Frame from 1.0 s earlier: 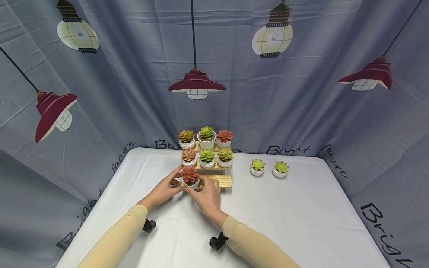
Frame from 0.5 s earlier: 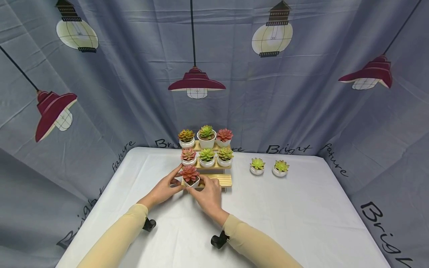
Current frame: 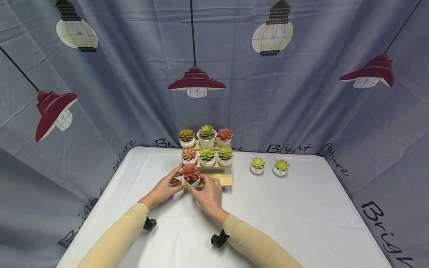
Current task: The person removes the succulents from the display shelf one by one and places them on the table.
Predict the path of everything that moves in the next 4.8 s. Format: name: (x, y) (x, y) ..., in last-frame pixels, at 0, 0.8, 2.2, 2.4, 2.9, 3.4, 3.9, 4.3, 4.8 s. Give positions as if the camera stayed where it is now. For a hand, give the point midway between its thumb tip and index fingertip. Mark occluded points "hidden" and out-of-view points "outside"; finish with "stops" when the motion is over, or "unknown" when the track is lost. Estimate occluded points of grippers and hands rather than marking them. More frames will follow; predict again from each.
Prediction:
red succulent in square white pot: (191, 176) (198, 178) (259, 170) (272, 167) (293, 161) (305, 161) (309, 162) (308, 164) (305, 167)
right hand: (197, 182) (206, 184) (266, 178) (279, 175) (301, 169) (313, 168) (315, 170) (315, 173) (313, 175)

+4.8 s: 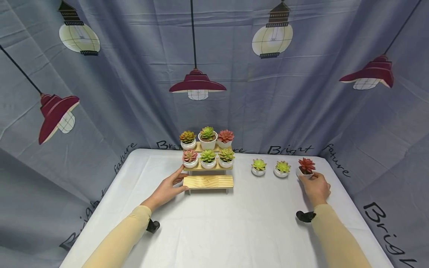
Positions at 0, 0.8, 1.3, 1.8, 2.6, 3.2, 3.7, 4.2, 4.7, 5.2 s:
right hand: (314, 176) (313, 177) (313, 177) (319, 172) (290, 159) (258, 161) (245, 161) (238, 162) (234, 160) (233, 160)

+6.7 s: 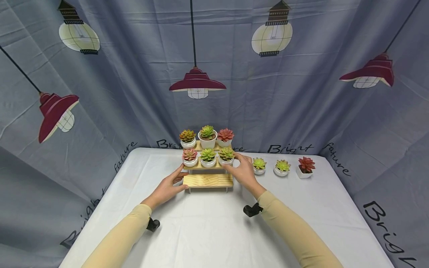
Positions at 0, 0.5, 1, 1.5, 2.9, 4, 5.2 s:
olive-green succulent in round white pot: (227, 156) (231, 157) (243, 161) (255, 167) (260, 186) stops
right hand: (232, 159) (237, 159) (250, 164) (261, 171) (267, 188) (268, 189) (274, 179)

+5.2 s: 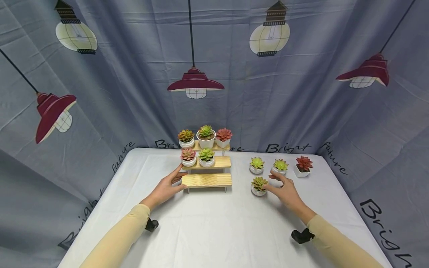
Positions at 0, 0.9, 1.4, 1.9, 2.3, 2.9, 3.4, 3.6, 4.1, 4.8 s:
right hand: (272, 178) (255, 165) (243, 162) (233, 161) (226, 162) (217, 162) (214, 161) stops

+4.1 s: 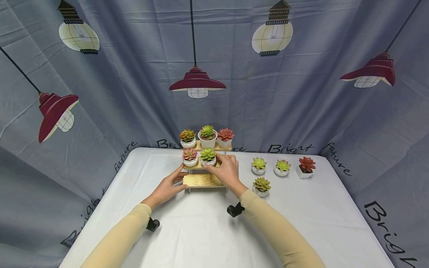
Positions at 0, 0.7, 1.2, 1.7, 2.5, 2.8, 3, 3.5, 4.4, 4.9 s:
bright green succulent in round white pot: (208, 158) (208, 158) (208, 158) (213, 159) (241, 156) (258, 157) (267, 158) (283, 167) (288, 182) (287, 185)
right hand: (214, 160) (213, 160) (214, 160) (219, 162) (248, 160) (265, 160) (274, 160) (290, 169) (295, 184) (295, 188)

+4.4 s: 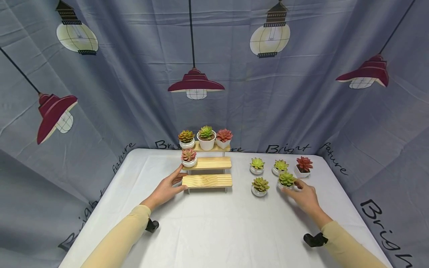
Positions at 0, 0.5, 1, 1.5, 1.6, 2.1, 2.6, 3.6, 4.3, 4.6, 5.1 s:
right hand: (293, 184) (293, 188) (293, 190) (293, 191) (293, 192) (293, 192) (294, 190) (282, 169) (246, 164) (231, 164) (215, 162)

